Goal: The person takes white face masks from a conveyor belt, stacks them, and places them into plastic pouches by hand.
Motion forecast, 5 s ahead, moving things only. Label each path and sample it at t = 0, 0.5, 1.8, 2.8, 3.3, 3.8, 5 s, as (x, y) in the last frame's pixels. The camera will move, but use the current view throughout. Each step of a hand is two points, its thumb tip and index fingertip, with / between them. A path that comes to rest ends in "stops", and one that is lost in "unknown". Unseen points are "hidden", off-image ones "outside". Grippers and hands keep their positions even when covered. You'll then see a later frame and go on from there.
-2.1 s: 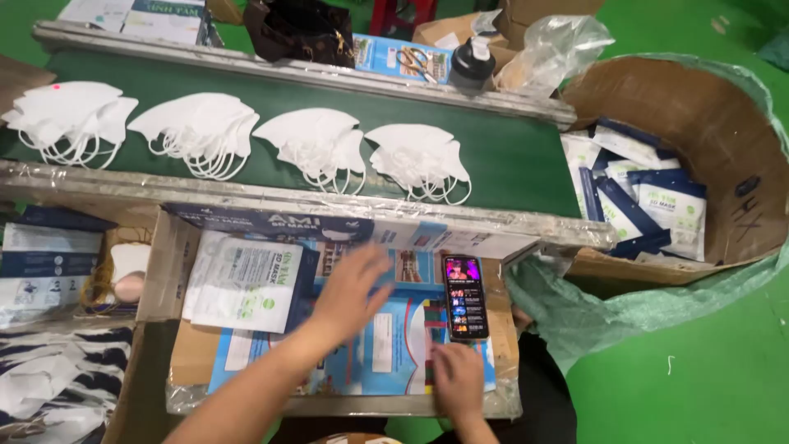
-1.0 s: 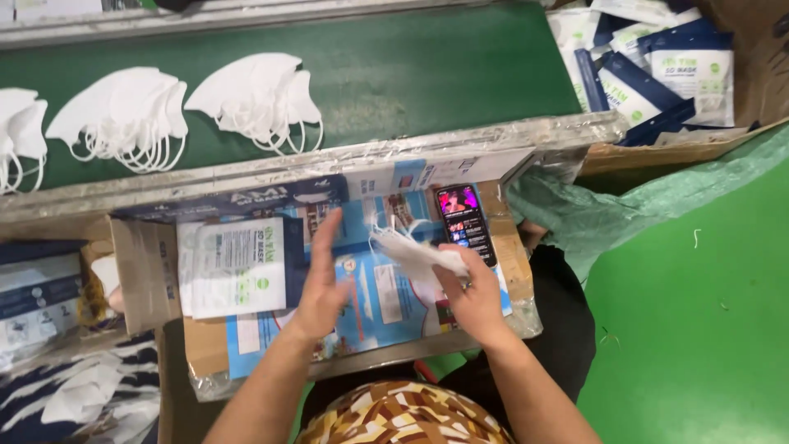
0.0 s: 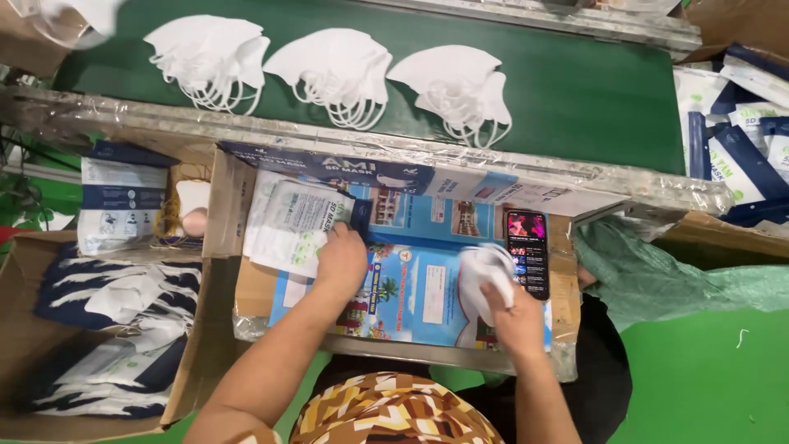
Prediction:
stack of white masks: (485, 277) (438, 301) hidden hidden hidden hidden hidden
white and navy plastic pouch: (308, 228) (412, 245) (556, 322) (532, 321) outside stops
white and navy plastic pouch: hidden hidden (465, 260) (465, 260) (473, 264) (444, 280) (309, 231)
left hand: (352, 247)/(348, 238) (417, 273)/(412, 268) (443, 302)/(437, 296) (422, 290)/(421, 287) (447, 262)/(418, 215) (415, 275)/(389, 233) (273, 215)/(267, 176)
right hand: (483, 289)/(487, 281) (448, 307)/(454, 273) (447, 306)/(443, 296) (439, 316)/(448, 316) (522, 262)/(519, 247) (435, 313)/(445, 285) (444, 311)/(451, 290)

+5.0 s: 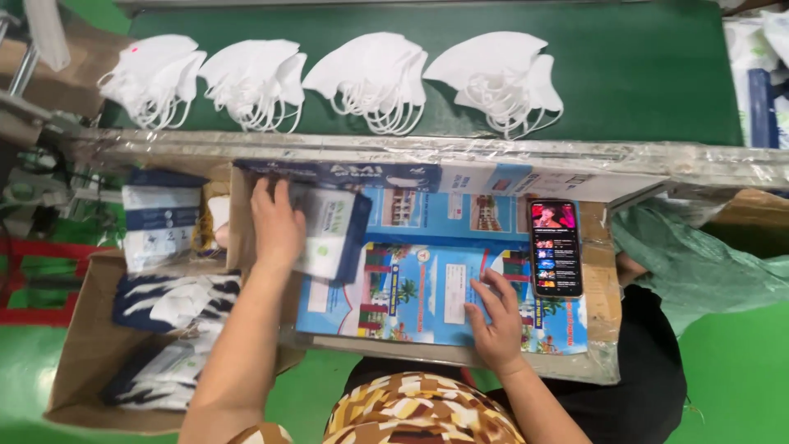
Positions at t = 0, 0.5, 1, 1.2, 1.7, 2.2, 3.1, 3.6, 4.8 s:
stack of white masks: (496, 78) (546, 40) (505, 232) (494, 256) (473, 278) (485, 296) (481, 324) (478, 282) hidden
white and navy plastic pouch: (327, 232) (335, 233) (335, 233) (335, 233) (335, 233) (335, 233) (302, 235) (339, 243) (455, 316)
left hand: (297, 218)/(287, 182) (561, 99)/(538, 38) (460, 252)/(472, 239) (422, 260)/(397, 199) (455, 297)/(466, 233) (450, 315)/(493, 278) (353, 245)/(349, 236) (387, 243)/(375, 247) (479, 314)/(474, 296)
right hand: (467, 304)/(474, 282) (477, 290)/(485, 271) (568, 268)/(545, 235) (501, 278)/(511, 258) (475, 307)/(491, 262) (467, 311)/(479, 279) (515, 334)/(493, 302) (488, 309)/(480, 283) (477, 328)/(474, 321)

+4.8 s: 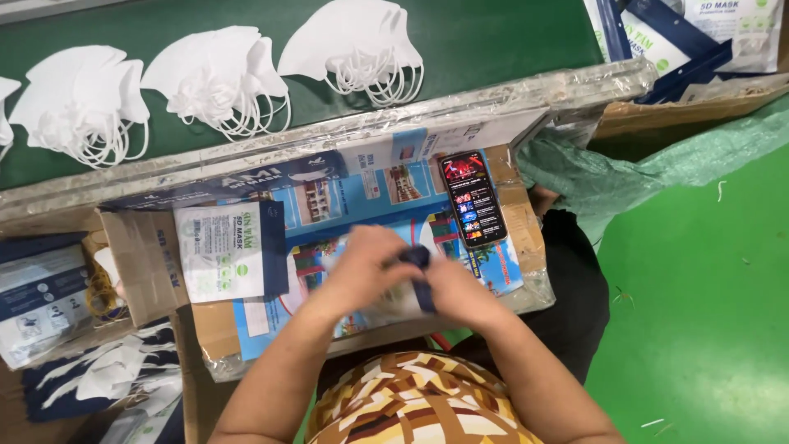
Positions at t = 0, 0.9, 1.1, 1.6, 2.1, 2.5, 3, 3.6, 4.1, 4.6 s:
stack of white masks: (353, 47) (353, 47) (353, 47) (447, 54) (426, 238) (421, 226) (436, 207) (412, 240) (434, 276) (412, 246)
white and navy plastic pouch: (392, 284) (401, 275) (457, 180) (732, 11) stops
single white mask: hidden hidden hidden hidden (419, 319) (453, 314) (420, 273) hidden hidden hidden
left hand: (417, 276)/(408, 260) (398, 248)/(398, 243) (387, 158)/(385, 137) (426, 76)/(426, 53) (402, 274)/(414, 210) (444, 326)/(436, 275) (409, 277)/(393, 245) (396, 267)/(383, 222) (302, 238)/(296, 205) (275, 232)/(269, 230)
right hand: (422, 290)/(419, 284) (432, 261)/(429, 256) (511, 208)/(497, 211) (505, 214)/(511, 184) (415, 267)/(432, 218) (430, 232)/(435, 218) (448, 218)/(451, 201) (421, 252)/(423, 229) (457, 280)/(448, 272) (434, 270)/(420, 246)

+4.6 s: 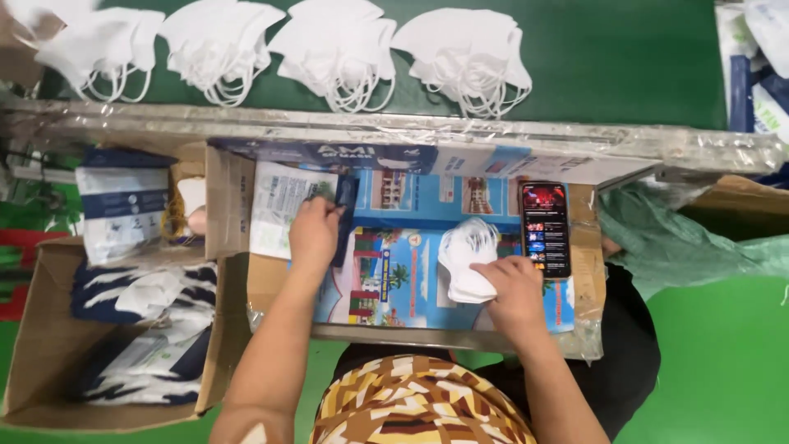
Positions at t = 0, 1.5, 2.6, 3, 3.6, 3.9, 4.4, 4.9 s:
stack of white masks: (462, 55) (462, 55) (495, 240) (479, 262) (516, 300) (460, 279) (474, 258) hidden
white and navy plastic pouch: (300, 212) (476, 296) outside stops
white and navy plastic pouch: hidden (319, 214) (319, 214) (319, 214) (307, 212) (322, 220) (410, 236) (436, 305)
left hand: (335, 210)/(329, 207) (454, 271)/(453, 264) (454, 238)/(454, 177) (461, 270)/(479, 225) (352, 236)/(346, 219) (365, 220)/(355, 222) (447, 271)/(439, 267) (450, 305)/(451, 276)
right hand: (483, 291)/(477, 263) (475, 284)/(469, 273) (513, 257)/(518, 235) (455, 294)/(491, 242) (520, 283)/(518, 269) (478, 299)/(467, 282) (458, 273)/(459, 254) (453, 317)/(444, 302)

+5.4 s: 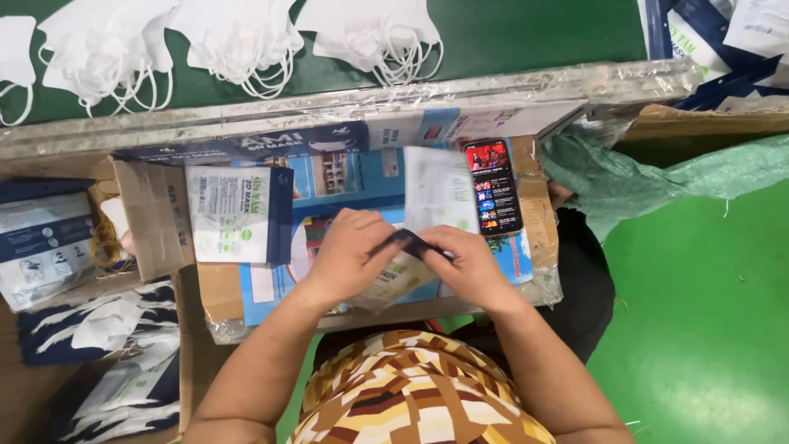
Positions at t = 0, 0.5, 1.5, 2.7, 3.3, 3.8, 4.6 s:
stack of white masks: (370, 31) (370, 31) (370, 31) (420, 96) (425, 228) (418, 234) (435, 203)
white and navy plastic pouch: (392, 274) (620, 39) hidden hidden hidden hidden hidden
white and navy plastic pouch: (441, 191) (441, 191) (441, 191) (441, 191) (441, 191) (441, 191) (298, 205)
left hand: (401, 245)/(394, 242) (426, 227)/(415, 197) (257, 205)/(242, 194) (389, 109)/(401, 83) (398, 244)/(414, 209) (396, 258)/(410, 215) (353, 219)/(347, 205)
right hand: (423, 253)/(415, 243) (578, 185)/(616, 157) (324, 412)/(267, 285) (456, 219)/(462, 176) (417, 255)/(438, 205) (416, 258)/(422, 216) (449, 229)/(445, 205)

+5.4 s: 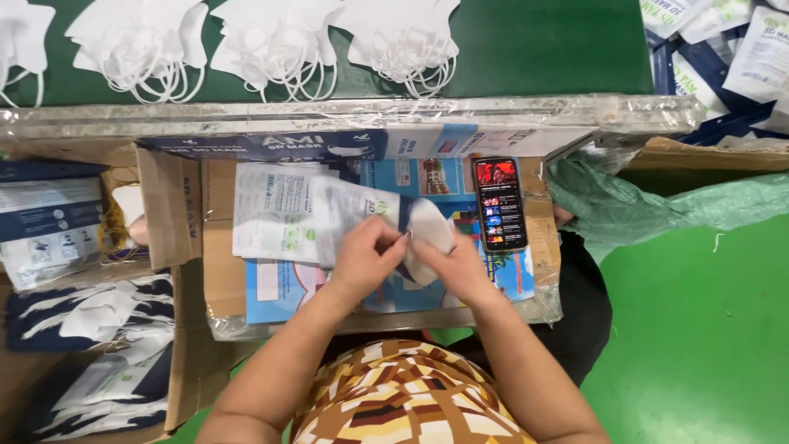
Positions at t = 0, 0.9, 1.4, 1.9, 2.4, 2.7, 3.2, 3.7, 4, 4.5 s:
stack of white masks: (397, 39) (397, 39) (397, 39) (397, 39) (397, 39) (414, 0) (457, 209) (425, 251) (568, 346) (411, 269)
white and navy plastic pouch: (357, 220) (397, 285) (399, 283) (406, 249) (577, 123) (694, 58) stops
left hand: (403, 245)/(394, 243) (409, 255)/(406, 244) (410, 255)/(409, 245) (401, 226)/(403, 218) (435, 111)/(425, 71) (441, 41)/(426, 2) (419, 216)/(415, 168) (407, 264)/(430, 209) (344, 228)/(336, 201) (347, 210)/(334, 212)
right hand: (421, 246)/(421, 237) (423, 262)/(417, 245) (420, 254)/(413, 243) (438, 258)/(435, 250) (581, 175)/(567, 182) (517, 197)/(504, 187) (463, 227)/(468, 202) (407, 259)/(413, 234) (555, 277)/(515, 273) (422, 278)/(422, 266)

